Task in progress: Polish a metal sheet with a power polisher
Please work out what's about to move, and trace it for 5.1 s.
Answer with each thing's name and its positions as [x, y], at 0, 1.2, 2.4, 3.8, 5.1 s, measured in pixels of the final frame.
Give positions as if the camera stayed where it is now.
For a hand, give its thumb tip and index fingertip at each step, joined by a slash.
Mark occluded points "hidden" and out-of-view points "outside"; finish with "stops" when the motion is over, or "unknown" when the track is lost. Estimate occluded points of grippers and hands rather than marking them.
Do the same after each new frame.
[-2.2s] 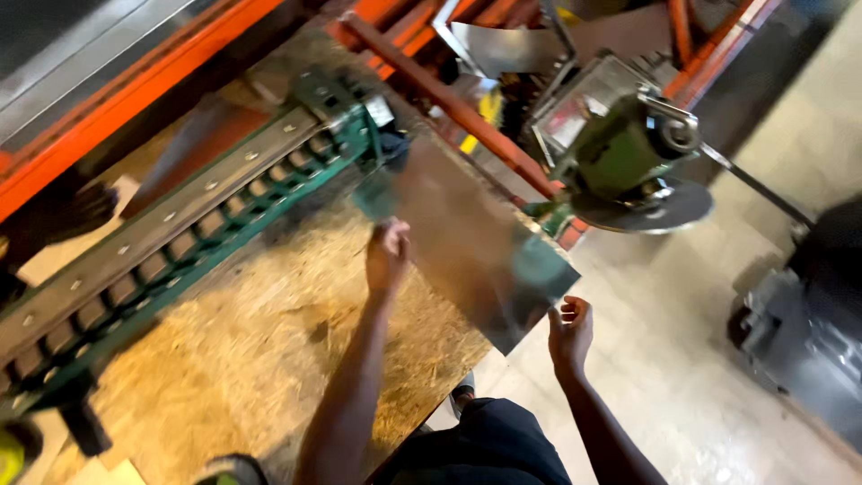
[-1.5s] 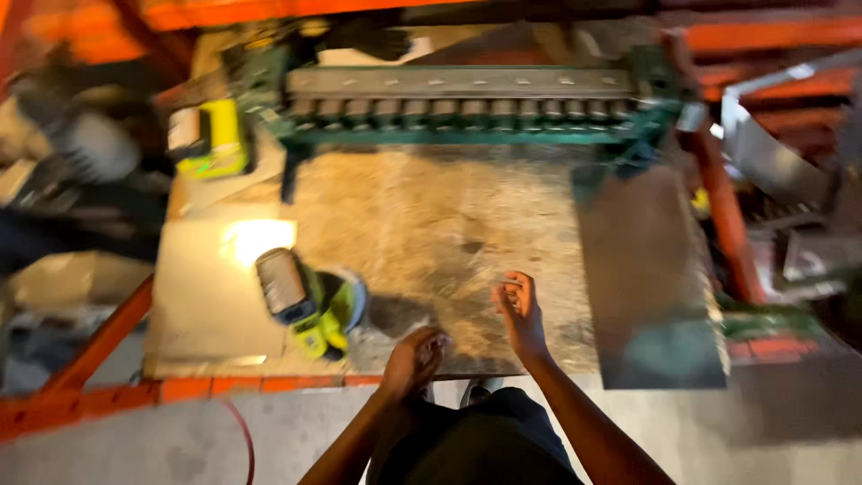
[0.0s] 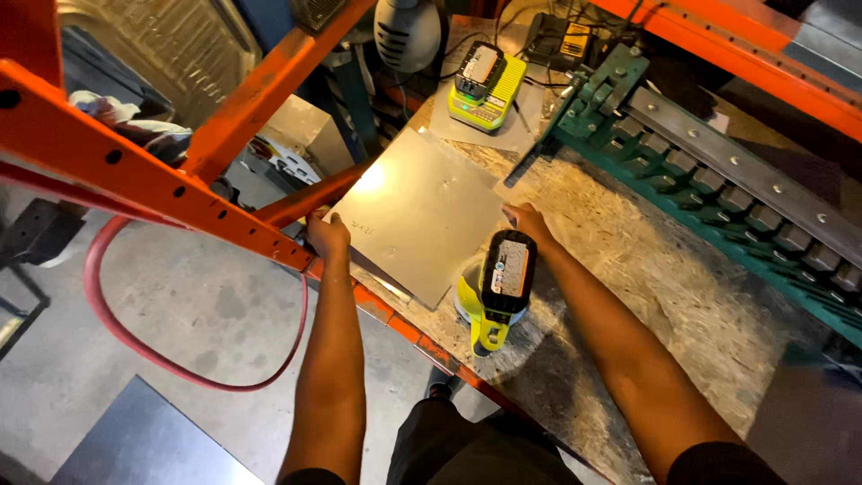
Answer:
square metal sheet: [419, 216] [483, 112] [667, 372] [633, 356] [642, 362]
left hand: [335, 210]/[327, 212] [316, 138]/[317, 137] [585, 303]/[589, 283] [546, 341]/[563, 316] [457, 248]/[475, 239]
right hand: [498, 232]/[498, 205] [562, 172]/[570, 157] [652, 440]/[664, 444] [614, 427]/[653, 410] [521, 324]/[531, 301]

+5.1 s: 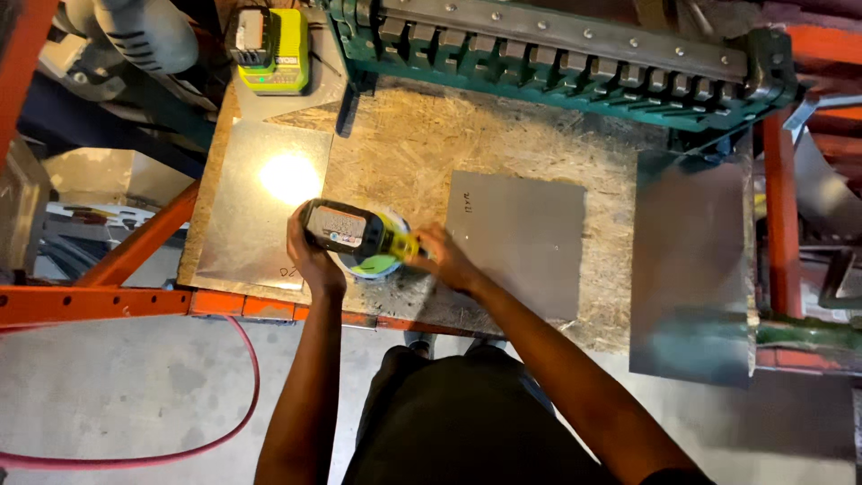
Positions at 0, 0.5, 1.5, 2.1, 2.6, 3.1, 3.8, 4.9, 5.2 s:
yellow-green cordless polisher: [364, 238] [372, 238] [482, 255] [484, 258] [490, 262] [490, 255] [500, 237] [498, 195] [498, 178]
left hand: [293, 219]/[312, 203] [317, 197]/[334, 185] [473, 199]/[488, 197] [480, 204]/[495, 204] [486, 209]/[499, 205] [429, 252]/[424, 245] [446, 315]/[451, 297] stops
right hand: [403, 261]/[408, 237] [402, 282]/[391, 263] [477, 300]/[486, 286] [475, 303]/[486, 291] [485, 307]/[492, 297] [485, 296]/[495, 286] [490, 273]/[503, 266] [497, 225]/[508, 226] [492, 197]/[510, 195]

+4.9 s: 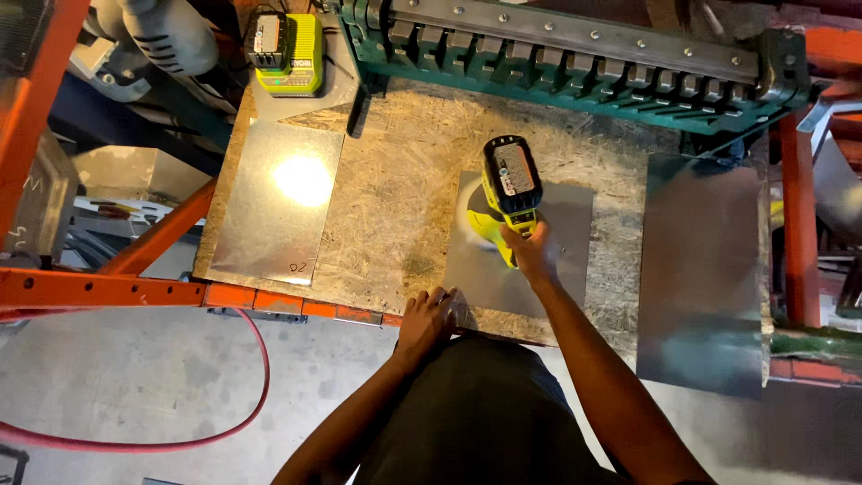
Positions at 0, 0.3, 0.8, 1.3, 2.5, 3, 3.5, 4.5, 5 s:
yellow-green cordless polisher: [505, 198] [506, 181] [511, 186] [520, 200] [555, 206] [571, 203] [599, 202] [589, 235] [577, 241]
right hand: [502, 228]/[513, 229] [498, 200]/[516, 198] [504, 211]/[516, 211] [518, 220]/[527, 220] [553, 229]/[567, 229] [571, 226]/[582, 228] [593, 223]/[601, 224] [592, 265]/[602, 264] [584, 270]/[595, 270]

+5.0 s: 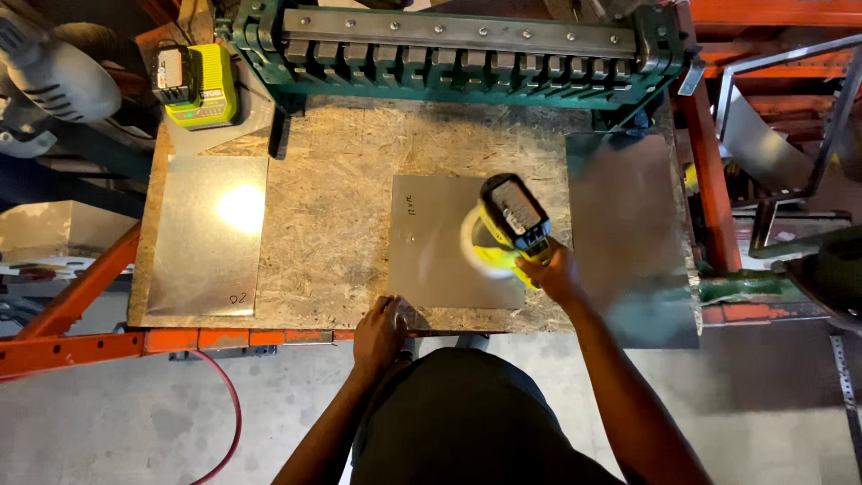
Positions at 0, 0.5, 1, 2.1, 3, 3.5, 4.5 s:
yellow-green cordless polisher: [506, 229] [499, 231] [482, 225] [434, 226] [422, 250] [414, 259] [426, 251]
left hand: [400, 321]/[399, 300] [399, 320]/[399, 299] [398, 324]/[399, 299] [396, 327]/[394, 304] [390, 332]/[386, 307] [372, 332]/[369, 303] [375, 317]/[375, 296]
right hand: [517, 256]/[528, 254] [500, 261]/[511, 255] [480, 256]/[494, 253] [439, 257]/[450, 245] [431, 282]/[442, 264] [424, 296]/[435, 277] [430, 289]/[444, 273]

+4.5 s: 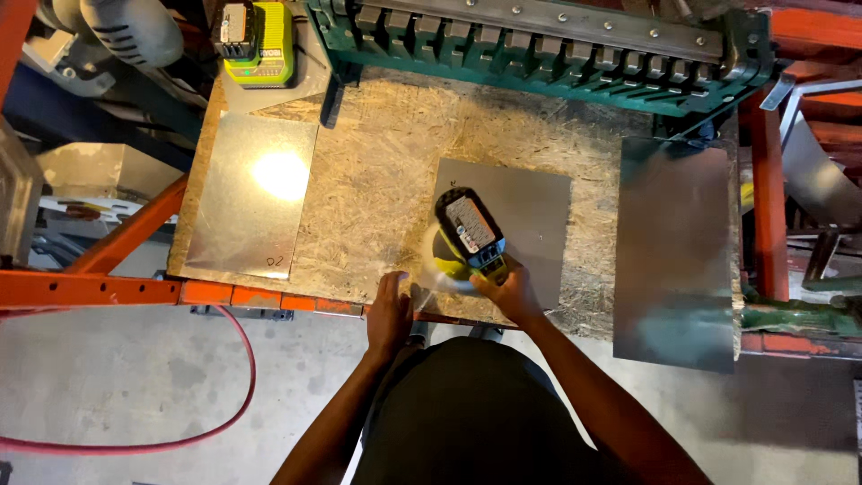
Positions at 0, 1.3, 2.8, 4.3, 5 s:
yellow-green cordless polisher: [466, 240] [498, 250] [558, 258] [554, 227] [560, 210]
left hand: [406, 298]/[408, 277] [420, 299]/[434, 285] stops
right hand: [465, 278]/[480, 264] [502, 286]/[518, 278] [550, 291]/[567, 290] [549, 255]/[563, 255] [561, 236]/[574, 238]

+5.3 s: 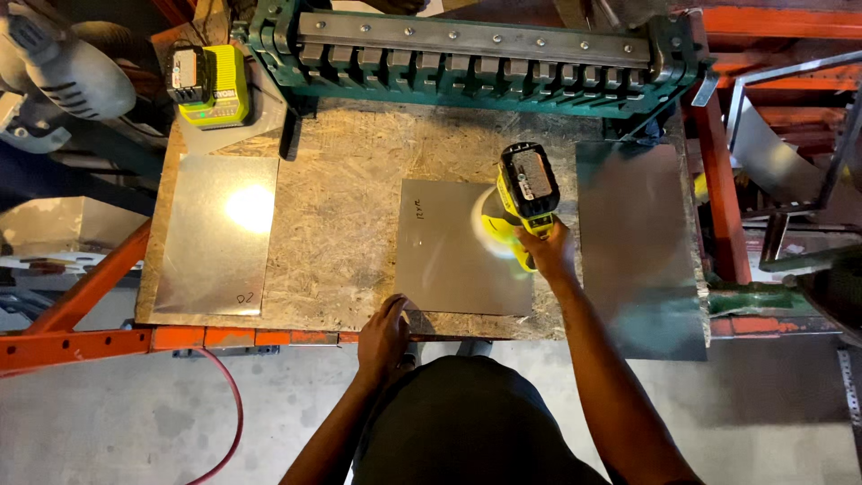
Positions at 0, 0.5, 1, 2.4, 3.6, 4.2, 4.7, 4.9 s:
yellow-green cordless polisher: [521, 203] [510, 191] [494, 190] [461, 190] [435, 192] [432, 215] [431, 229] [434, 236]
left hand: [400, 321]/[408, 302] [402, 322]/[407, 302] [403, 321]/[406, 302] [402, 321]/[406, 301] [397, 325]/[406, 303] [393, 326]/[399, 306] [390, 327]/[394, 307] [387, 327]/[389, 306]
right hand: [515, 226]/[527, 227] [505, 213]/[518, 215] [489, 214]/[501, 214] [466, 220]/[471, 218] [444, 223]/[451, 216] [447, 246]/[456, 238] [439, 261]/[450, 247] [449, 269]/[459, 247]

